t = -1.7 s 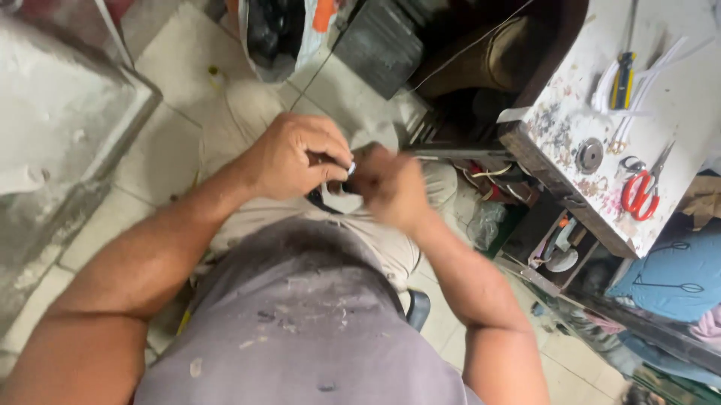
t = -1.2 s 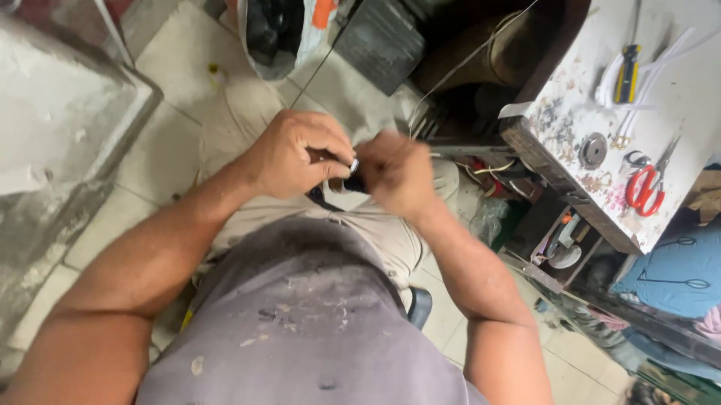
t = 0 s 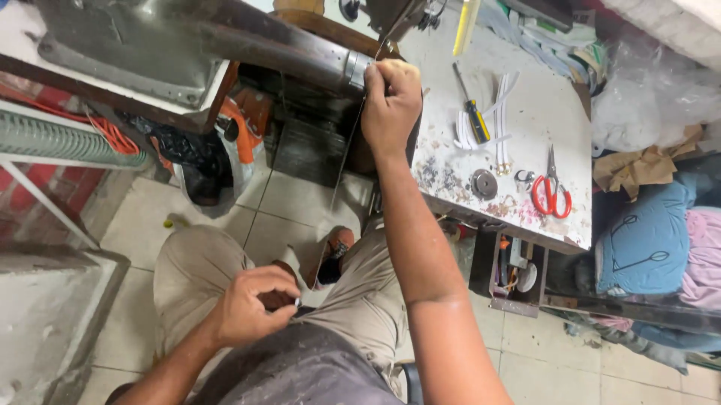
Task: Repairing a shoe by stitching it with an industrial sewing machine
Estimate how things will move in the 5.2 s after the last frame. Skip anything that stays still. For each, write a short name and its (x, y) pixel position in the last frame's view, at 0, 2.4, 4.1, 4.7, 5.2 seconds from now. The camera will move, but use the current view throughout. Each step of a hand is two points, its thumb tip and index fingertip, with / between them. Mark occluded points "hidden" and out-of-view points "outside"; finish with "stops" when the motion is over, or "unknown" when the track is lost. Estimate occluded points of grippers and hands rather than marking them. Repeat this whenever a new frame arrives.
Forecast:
small metal bobbin: (297, 303) hidden hidden (262, 321) (226, 272)
white sewing thread: (341, 174) (306, 200) (330, 154) (367, 142) (331, 138)
left hand: (294, 306)/(298, 299) (273, 300)/(280, 309) (276, 305)/(281, 308) (259, 325)/(265, 322) (232, 275)/(228, 263)
right hand: (373, 70)/(369, 75) (313, 206)/(308, 197) (316, 220)/(333, 205) (400, 105)/(403, 109) (352, 276)/(361, 241)

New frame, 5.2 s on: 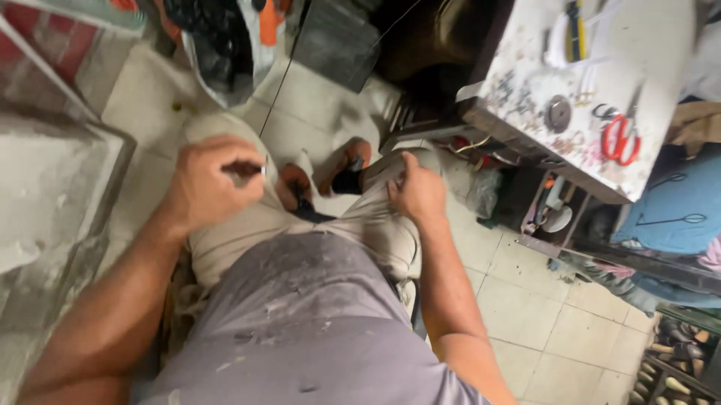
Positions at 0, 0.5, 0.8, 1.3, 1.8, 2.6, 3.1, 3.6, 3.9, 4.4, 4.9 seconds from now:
small metal bobbin: (264, 171) (324, 183) (320, 193) (308, 184) (306, 187) (305, 189) (300, 184) (302, 185) (307, 183) stops
white sewing thread: (397, 23) (380, 47) (378, 73) (372, 50) (374, 45) (376, 49) (380, 30) (389, 27) (381, 26) (379, 28) (376, 35)
left hand: (269, 175)/(266, 161) (319, 185)/(327, 173) (314, 197)/(319, 187) (307, 187)/(309, 180) (308, 191)/(307, 185) (307, 192)/(303, 187) (303, 192)/(301, 184) (303, 190)/(303, 183) (309, 191)/(308, 183) (316, 190)/(314, 181) (315, 192)/(312, 184)
right hand: (383, 193)/(397, 157) (324, 207)/(328, 163) (326, 180)/(324, 183) (302, 218)/(303, 218) (312, 211)/(309, 216) (306, 185)/(302, 188) (305, 183)/(298, 193) (310, 191)/(306, 199) (320, 184)/(312, 193) (326, 184)/(316, 194) (314, 179)/(309, 192)

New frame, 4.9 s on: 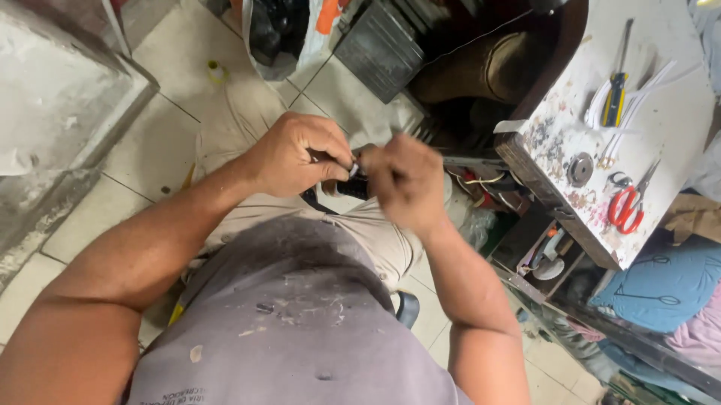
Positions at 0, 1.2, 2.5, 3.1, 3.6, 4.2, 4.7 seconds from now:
white sewing thread: (462, 45) (454, 50) (469, 43) (467, 45) (468, 50) (435, 80) (456, 98)
right hand: (360, 163)/(353, 174) (343, 173)/(336, 178) (348, 187)/(341, 196) (355, 184)/(346, 188) (342, 192)/(329, 198) (363, 175)/(352, 179) (363, 178)/(351, 180)

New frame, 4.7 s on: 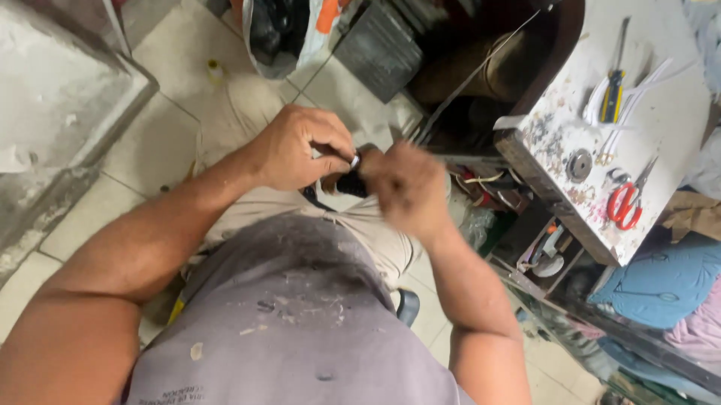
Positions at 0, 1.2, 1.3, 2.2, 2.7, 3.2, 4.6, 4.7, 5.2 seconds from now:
small metal bobbin: (355, 161) (373, 208) (372, 206) hidden hidden (347, 167) (322, 189) (324, 192) (315, 202)
white sewing thread: (456, 92) (485, 97) (483, 89) (498, 96) (488, 97) (423, 76) (434, 46) (441, 46) outside
left hand: (353, 168)/(356, 162) (366, 207)/(375, 205) (365, 206)/(373, 206) unknown
right hand: (365, 173)/(353, 174) outside outside outside (585, 16)/(580, 17) (480, 60)/(479, 63) (356, 142)/(364, 153) (400, 87)/(399, 83) (562, 7)/(551, 12)

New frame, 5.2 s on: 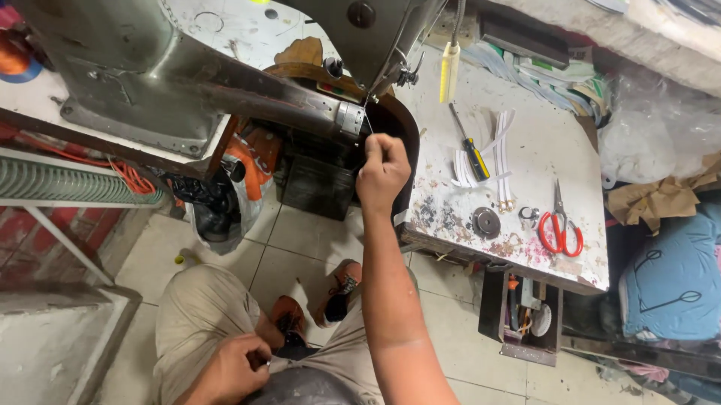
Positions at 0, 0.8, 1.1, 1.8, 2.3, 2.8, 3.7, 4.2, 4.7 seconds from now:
small metal bobbin: (268, 363) (264, 364) (262, 364) (266, 366) (262, 372) (260, 366) (255, 328) (245, 331) (253, 343)
white sewing thread: (368, 124) (370, 112) (369, 113) (342, 167) (371, 123) (353, 177) (294, 227) (291, 223) (282, 225)
left hand: (262, 365)/(268, 363) (264, 364)/(269, 362) (260, 370)/(266, 364) (262, 370)/(268, 367) (259, 375)/(264, 372) (256, 371)/(263, 368) (252, 333)/(253, 324) (245, 334)/(246, 327) (250, 346)/(253, 339)
right hand: (374, 140)/(367, 147) (371, 131)/(380, 118) (377, 124)/(369, 127) (341, 200)/(339, 194) (376, 140)/(369, 145) (335, 269)/(343, 271) (261, 344)/(260, 348) (243, 360)/(242, 361) (238, 334)/(236, 335)

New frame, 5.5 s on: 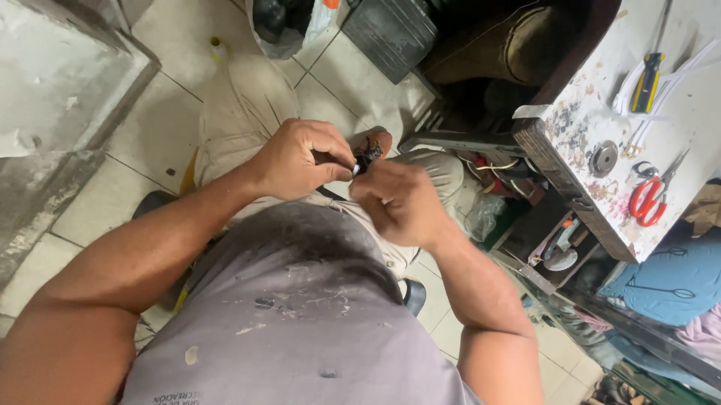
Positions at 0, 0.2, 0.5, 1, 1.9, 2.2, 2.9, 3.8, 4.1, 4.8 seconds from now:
white sewing thread: (467, 46) (469, 41) (471, 32) (472, 38) (477, 30) (475, 34) (481, 30) (479, 35) (480, 24) (479, 47)
right hand: (355, 186)/(350, 192) (354, 167)/(351, 169) (354, 167)/(348, 171) (356, 161)/(351, 168) (358, 166)/(356, 175) (374, 169)/(365, 177) (360, 192)/(354, 198) (370, 167)/(366, 176) (355, 174)/(351, 183) (359, 183)/(354, 189)

